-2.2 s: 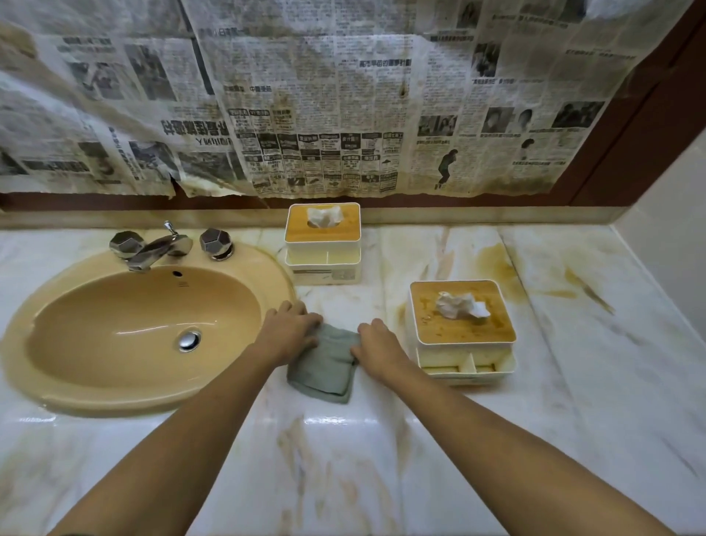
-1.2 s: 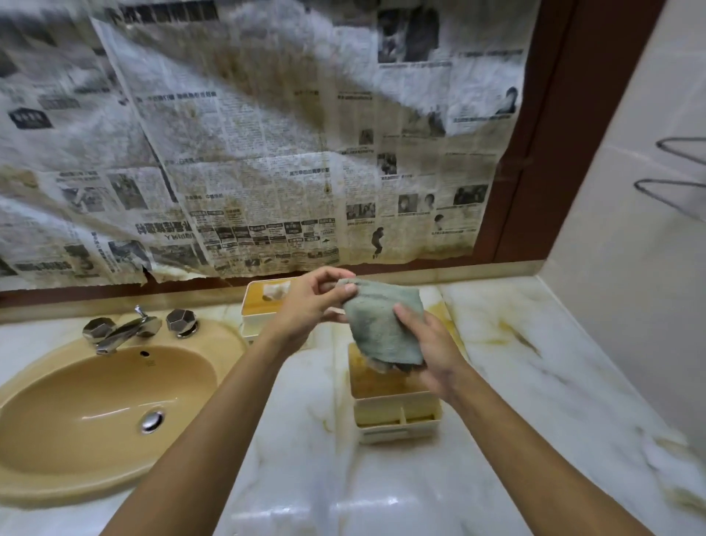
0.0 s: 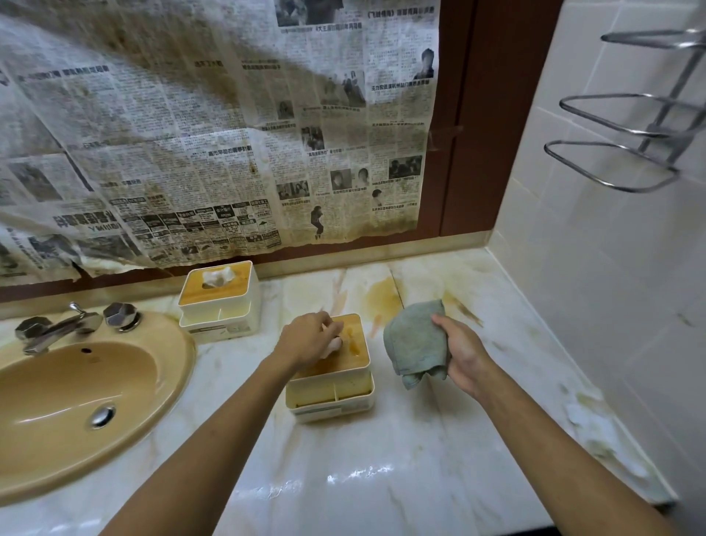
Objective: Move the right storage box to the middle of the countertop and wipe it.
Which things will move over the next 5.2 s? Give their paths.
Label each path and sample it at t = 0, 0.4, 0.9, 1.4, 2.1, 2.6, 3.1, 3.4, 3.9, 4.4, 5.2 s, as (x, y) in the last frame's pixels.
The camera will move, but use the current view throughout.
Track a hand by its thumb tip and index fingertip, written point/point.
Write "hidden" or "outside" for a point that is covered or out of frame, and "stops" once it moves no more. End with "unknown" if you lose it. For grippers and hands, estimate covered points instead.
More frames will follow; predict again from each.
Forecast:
gray-green cloth: (416, 343) (415, 340) (410, 349) (383, 321) (348, 286) (349, 295) (347, 282) (379, 301) (384, 329) (383, 332) (386, 335)
white storage box with wooden tissue lid: (330, 368) (330, 368) (326, 366) (330, 350) (334, 342) (329, 344) (332, 341) (326, 343) (307, 361) (303, 368) (303, 368)
left hand: (346, 327)/(335, 328) (336, 338)/(330, 346) (336, 338)/(327, 354) (322, 316)/(325, 333) (325, 308)/(333, 320) (317, 312)/(328, 325) (321, 311)/(326, 324) (316, 318)/(312, 332) (314, 354)/(315, 360) (306, 363)/(313, 367) (309, 347)/(310, 357)
right hand: (434, 318)/(418, 327) (432, 314)/(417, 325) (426, 325)/(409, 335) (390, 312)/(373, 303) (356, 297)/(348, 270) (355, 315)/(350, 285) (353, 295)/(345, 268) (398, 272)/(382, 279) (401, 302)/(388, 305) (402, 305)/(389, 308) (403, 309)/(390, 313)

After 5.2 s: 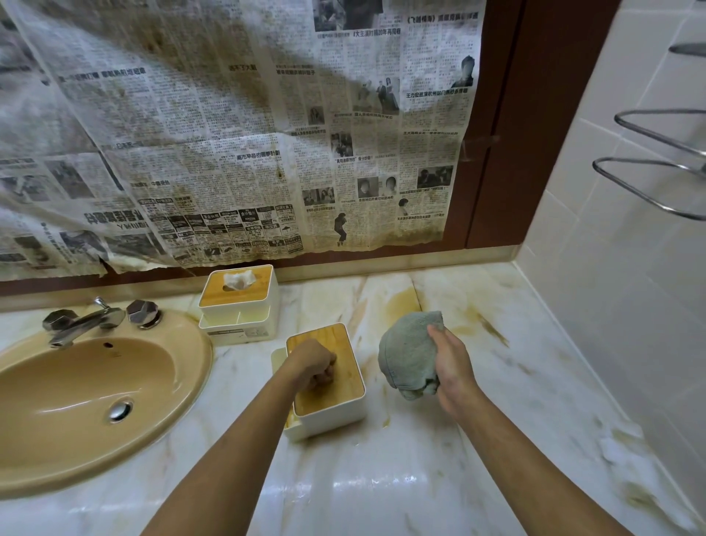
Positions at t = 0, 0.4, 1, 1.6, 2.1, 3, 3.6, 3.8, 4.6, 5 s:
gray-green cloth: (409, 353) (401, 346) (370, 297) (364, 299) (360, 291) (419, 335) (413, 349) (413, 350) (402, 333) (374, 285)
white storage box with wooden tissue lid: (321, 380) (336, 355) (344, 351) (343, 345) (344, 342) (323, 364) (319, 371) (318, 371) (332, 348) (342, 336)
left hand: (328, 358)/(329, 370) (319, 323)/(309, 338) (338, 313)/(326, 328) (333, 308)/(322, 323) (332, 309)/(324, 324) (326, 345)/(328, 348) (323, 367)/(323, 370) (324, 353)/(312, 372) (321, 317)/(312, 340) (330, 303)/(310, 322)
right hand: (429, 327)/(415, 330) (420, 325)/(402, 319) (367, 316)/(362, 286) (363, 316)/(354, 285) (366, 305)/(359, 276) (448, 302)/(425, 303) (440, 317)/(418, 318) (438, 318)/(417, 319) (423, 307)/(402, 305) (362, 297)/(354, 272)

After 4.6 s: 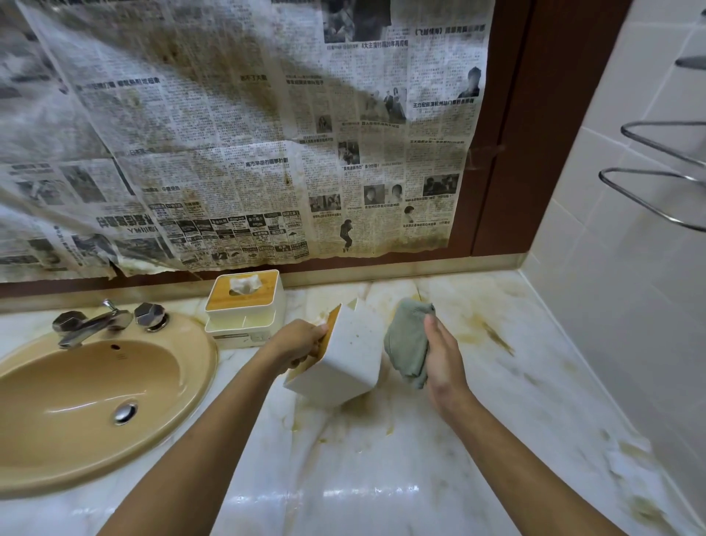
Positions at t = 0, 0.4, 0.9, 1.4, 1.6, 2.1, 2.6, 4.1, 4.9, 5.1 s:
gray-green cloth: (407, 340) (379, 292) (381, 290) (384, 310) (369, 331) (393, 309) (416, 347) (421, 355) (385, 301) (367, 315)
white storage box with wooden tissue lid: (336, 354) (347, 342) (349, 344) (348, 361) (341, 363) (348, 360) (328, 374) (324, 373) (336, 337) (328, 338)
left hand: (326, 323)/(316, 345) (335, 309)/(315, 328) (337, 312)/(319, 330) (342, 326)/(324, 343) (336, 324)/(319, 340) (333, 333)/(313, 352) (331, 365)/(312, 377) (325, 340)/(328, 365) (319, 305)/(304, 327) (319, 301)/(305, 324)
right hand: (427, 315)/(407, 312) (368, 304)/(359, 278) (369, 307)/(362, 279) (373, 327)/(367, 298) (350, 359)/(336, 326) (411, 287)/(396, 272) (439, 318)/(422, 318) (438, 337)/(424, 338) (386, 307)/(377, 293) (354, 344)/(345, 304)

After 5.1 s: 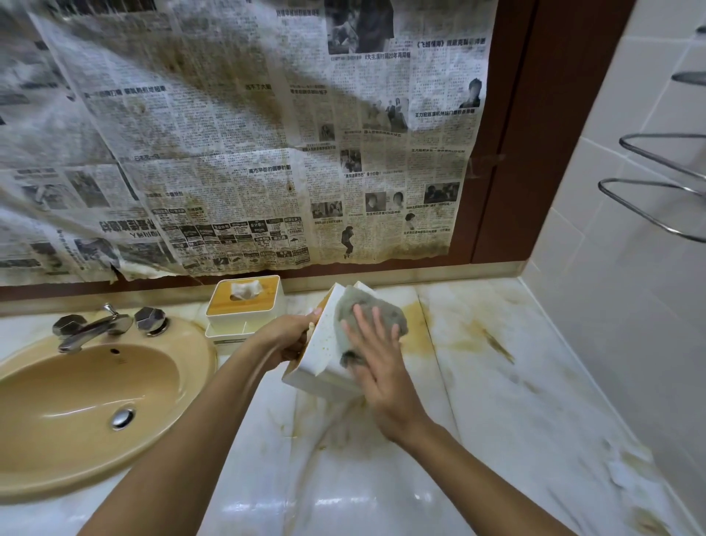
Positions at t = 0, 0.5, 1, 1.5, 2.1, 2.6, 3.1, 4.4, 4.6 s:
gray-green cloth: (368, 322) (372, 306) (369, 305) (376, 310) (413, 337) (401, 354) (400, 341) (349, 282) (336, 287)
white storage box with wooden tissue lid: (329, 345) (334, 354) (330, 351) (327, 353) (313, 365) (325, 372) (329, 367) (312, 383) (312, 383)
left hand: (320, 308)/(306, 331) (324, 315)/(312, 338) (320, 312)/(306, 334) (321, 316)/(314, 340) (321, 336)/(295, 352) (345, 352)/(317, 359) (343, 346)/(329, 350) (327, 272)/(333, 254) (313, 257)/(316, 243)
right hand: (355, 351)/(347, 311) (361, 332)/(353, 297) (368, 332)/(360, 297) (374, 345)/(362, 308) (434, 306)/(417, 316) (420, 318)/(403, 321) (414, 314)/(401, 313) (373, 250)/(359, 239) (353, 253)/(349, 239)

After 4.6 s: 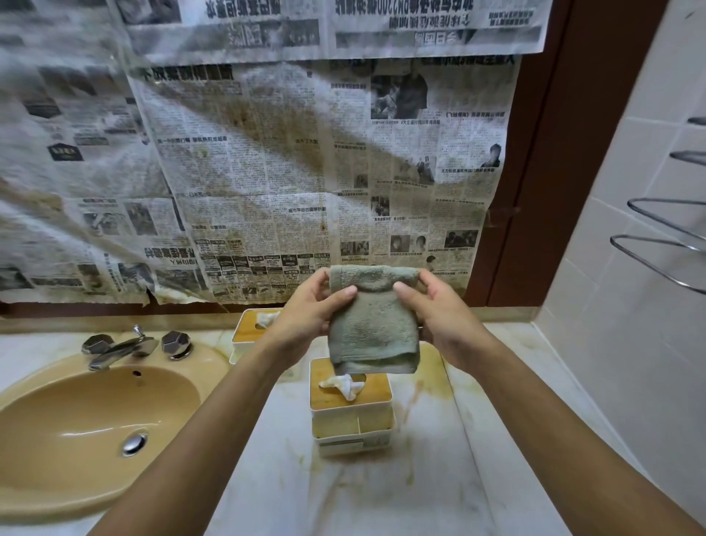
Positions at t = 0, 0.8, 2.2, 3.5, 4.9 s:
gray-green cloth: (374, 318) (361, 315) (355, 378) (324, 427) (333, 408)
white storage box with wooden tissue lid: (352, 406) (352, 406) (352, 406) (345, 392) (342, 395)
left hand: (355, 290)/(356, 277) (311, 290)/(338, 286) (335, 378)/(336, 364) (314, 390)/(313, 366) (313, 389)/(312, 366)
right hand: (392, 288)/(387, 275) (397, 289)/(384, 277) (369, 374)/(366, 362) (336, 419)/(328, 420) (358, 387)/(353, 386)

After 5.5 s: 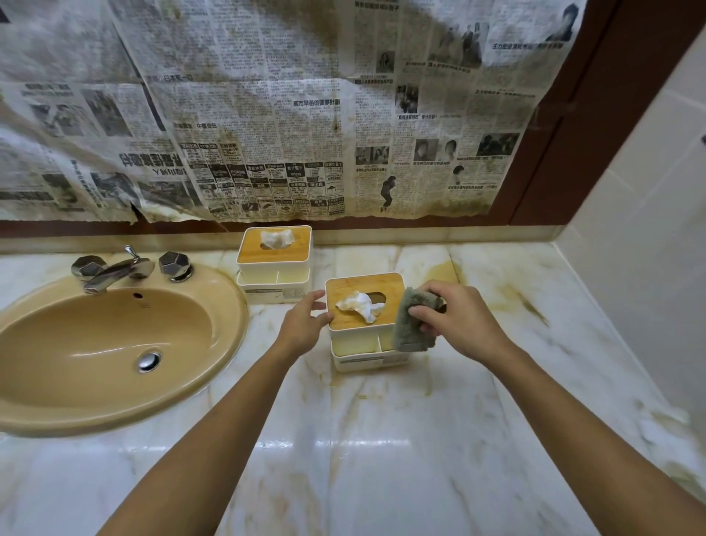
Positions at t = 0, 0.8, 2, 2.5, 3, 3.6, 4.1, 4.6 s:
gray-green cloth: (414, 320) (388, 339) (381, 341) (381, 336) (420, 291) (412, 321) (395, 299) (388, 275)
left hand: (329, 311)/(323, 290) (327, 311)/(323, 291) (328, 312)/(324, 292) (328, 312)/(324, 292) (327, 310)/(324, 290) (327, 296)/(326, 295) stops
right hand: (415, 310)/(413, 306) (396, 337)/(388, 333) (385, 339)/(387, 351) (384, 337)/(385, 334) (436, 262)/(431, 266) (404, 296)/(388, 291) (396, 305)/(399, 287) (393, 272)/(391, 258)

